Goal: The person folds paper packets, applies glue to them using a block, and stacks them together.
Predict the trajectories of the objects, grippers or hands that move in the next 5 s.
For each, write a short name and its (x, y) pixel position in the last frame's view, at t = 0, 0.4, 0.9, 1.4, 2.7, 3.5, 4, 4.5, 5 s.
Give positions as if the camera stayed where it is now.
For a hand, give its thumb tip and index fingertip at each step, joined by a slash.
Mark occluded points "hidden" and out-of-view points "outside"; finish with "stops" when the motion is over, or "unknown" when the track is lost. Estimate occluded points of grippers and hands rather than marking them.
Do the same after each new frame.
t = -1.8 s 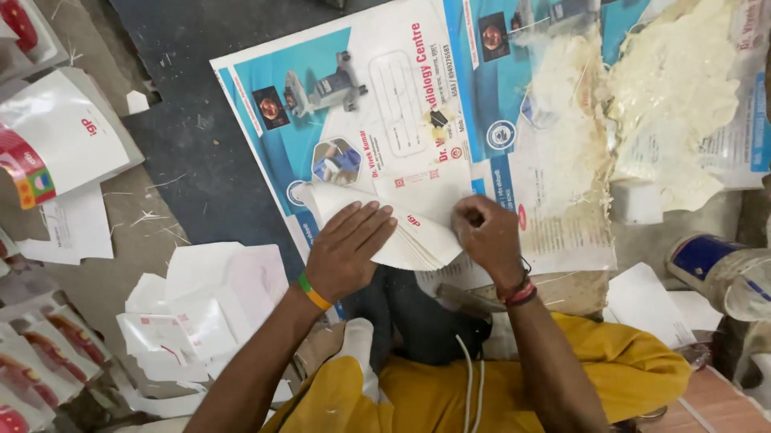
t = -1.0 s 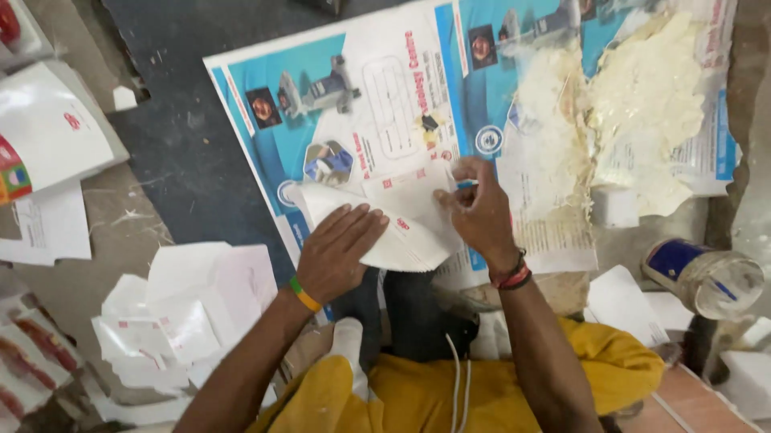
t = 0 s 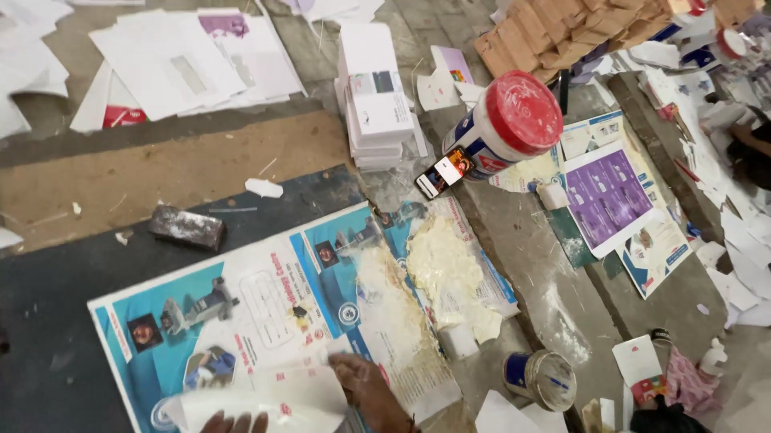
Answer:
stack of white paper packet blanks: (279, 405) (286, 398) (278, 390) (280, 376) (274, 368) (270, 383) (266, 384) (263, 373) (267, 365)
left hand: (269, 418)/(269, 407) (263, 408)/(267, 400) (261, 423)/(263, 395) (262, 389)/(260, 373) (256, 405)/(254, 380) (249, 414)/(250, 393) (246, 418)/(245, 398) (249, 402)/(245, 388) (253, 395)/(245, 379)
right hand: (337, 374)/(338, 365) (345, 369)/(342, 369) (324, 390)/(328, 358) (332, 367)/(331, 349) (317, 372)/(319, 352) (311, 355)/(317, 335) (310, 353)/(310, 335) (300, 361)/(300, 337) (309, 366)/(308, 345)

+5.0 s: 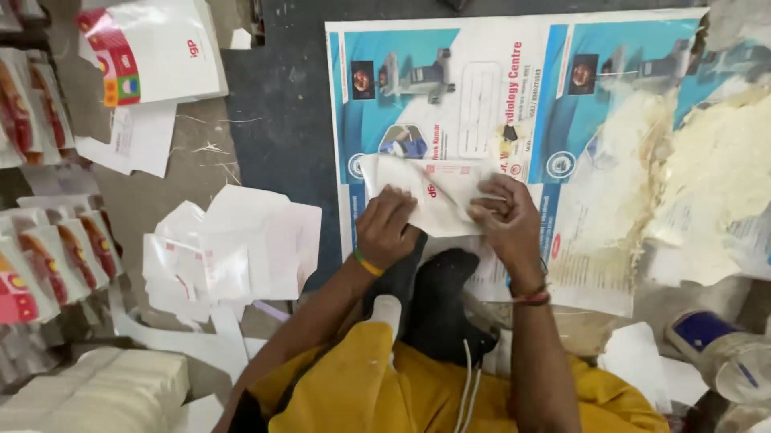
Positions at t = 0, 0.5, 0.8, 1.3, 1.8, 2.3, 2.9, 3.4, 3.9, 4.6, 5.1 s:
left hand: (412, 218)/(412, 201) (408, 212)/(407, 198) (403, 222)/(404, 204) (414, 222)/(410, 205) (413, 232)/(410, 216) (422, 223)/(418, 209) (415, 207)/(436, 183) (400, 203)/(412, 185) (396, 214)/(405, 192) (395, 210)/(400, 195) (390, 220)/(397, 199)
right hand: (471, 220)/(480, 198) (469, 193)/(488, 170) (472, 197)/(481, 176) (458, 210)/(476, 188) (450, 242)/(466, 208) (472, 222)/(482, 194) (472, 192)/(465, 184) (472, 192)/(477, 173) (452, 231)/(459, 193) (442, 227)/(451, 195) (453, 216)/(462, 180)

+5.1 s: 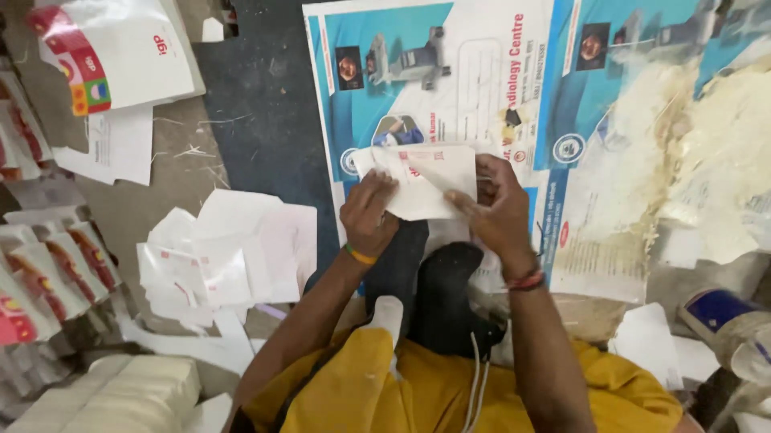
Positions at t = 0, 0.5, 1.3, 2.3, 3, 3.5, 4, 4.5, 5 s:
stack of white paper packet blanks: (422, 180) (419, 173) (408, 182) (417, 167) (416, 165) (410, 178) (415, 177) (408, 188) (413, 177)
left hand: (384, 217)/(390, 195) (390, 205)/(391, 183) (385, 199)/(387, 179) (389, 203)/(390, 183) (386, 213)/(390, 192) (376, 222)/(379, 207) (379, 218)/(381, 201) (388, 213)/(381, 198) (393, 203)/(385, 186)
right hand: (450, 212)/(459, 172) (458, 176)/(481, 149) (454, 171)/(460, 158) (464, 167)/(480, 152) (439, 187)/(459, 150) (427, 215)/(438, 172) (424, 224)/(443, 177) (418, 227)/(432, 186) (446, 188)/(462, 160)

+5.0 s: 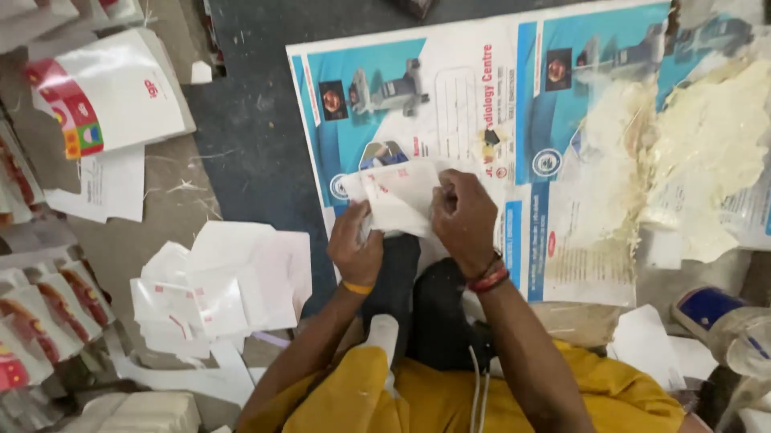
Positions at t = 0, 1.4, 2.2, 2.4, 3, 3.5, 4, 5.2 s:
stack of white paper packet blanks: (395, 197) (396, 201) (420, 213) (428, 217) (425, 207) (432, 208) (447, 210) (426, 226)
stack of white paper packet blanks: (247, 275) (247, 275) (247, 275) (247, 275) (247, 275) (247, 275) (247, 275) (217, 299)
small flat gray block: hidden hidden (477, 323) (463, 300) (468, 253) (464, 165) (462, 278) (501, 321)
left hand: (379, 223)/(369, 207) (380, 235)/(379, 205) (425, 243)/(421, 204) (412, 188)/(412, 155) (425, 215)/(413, 158) (433, 220)/(414, 155) (445, 219)/(428, 155) (242, 317)/(227, 307)
right hand: (427, 206)/(440, 179) (401, 224)/(420, 176) (430, 230)/(430, 219) (465, 322)/(464, 298) (459, 274)/(444, 262) (436, 151)/(438, 145) (453, 279)/(462, 245) (319, 302)/(320, 277)

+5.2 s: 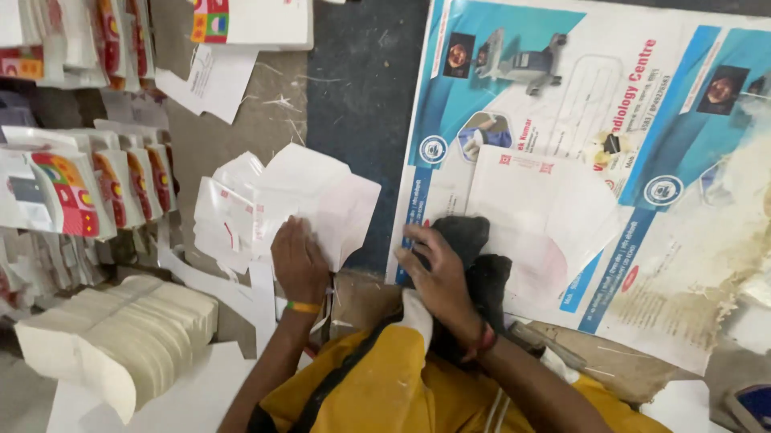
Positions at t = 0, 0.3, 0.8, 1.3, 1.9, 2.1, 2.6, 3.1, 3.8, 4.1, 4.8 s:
stack of white paper packet blanks: (311, 207) (306, 186) (391, 191) (555, 221) (534, 202) (530, 202) (531, 201) (537, 193) (529, 195) (526, 198) (526, 191)
left hand: (313, 235)/(304, 220) (307, 218)/(300, 196) (330, 208)/(334, 197) (518, 156)/(559, 149) (484, 202)/(518, 189) (494, 199)/(517, 189) (483, 207)/(512, 183) (486, 203)/(514, 176) (486, 209)/(502, 182) (479, 213)/(492, 185) (471, 203)/(493, 179)
right hand: (400, 252)/(405, 228) (356, 214)/(360, 199) (418, 226)/(425, 210) (527, 248)/(532, 252) (583, 233)/(574, 226) (577, 216)/(565, 204) (603, 227)/(613, 217) (607, 205)/(619, 194) (580, 211)/(600, 196) (561, 245)/(584, 207) (564, 227)/(605, 187)

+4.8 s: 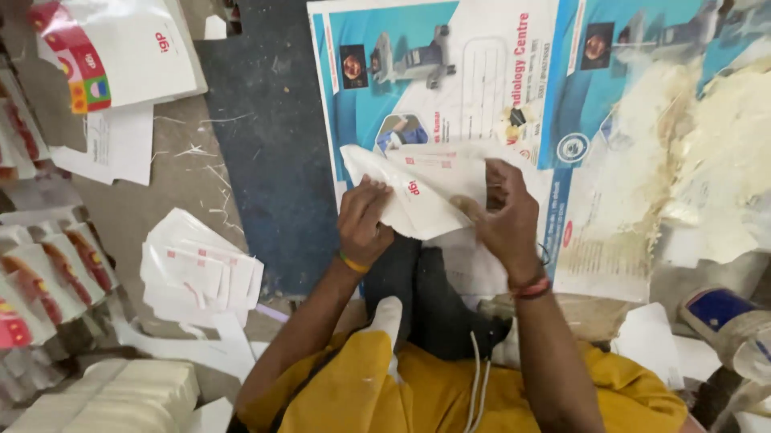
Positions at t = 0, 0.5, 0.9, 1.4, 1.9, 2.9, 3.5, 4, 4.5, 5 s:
stack of white paper packet blanks: (422, 190) (423, 197) (416, 192) (415, 196) (417, 193) (419, 190) (410, 177) (410, 179) (408, 168) (408, 182)
left hand: (380, 216)/(389, 190) (380, 225)/(385, 199) (384, 222)/(383, 195) (380, 225)/(381, 199) (377, 221)/(379, 196) (397, 187)/(403, 179) (374, 191)/(378, 175) (368, 193)/(374, 181) (375, 192)/(371, 175) (377, 211)/(374, 195)
right hand: (461, 213)/(480, 167) (461, 197)/(487, 169) (449, 216)/(465, 182) (450, 197)/(475, 161) (458, 188)/(479, 164) (450, 188)/(445, 184) (434, 199)/(448, 157) (435, 195)/(449, 164) (432, 191)/(449, 158) (429, 205)/(451, 157)

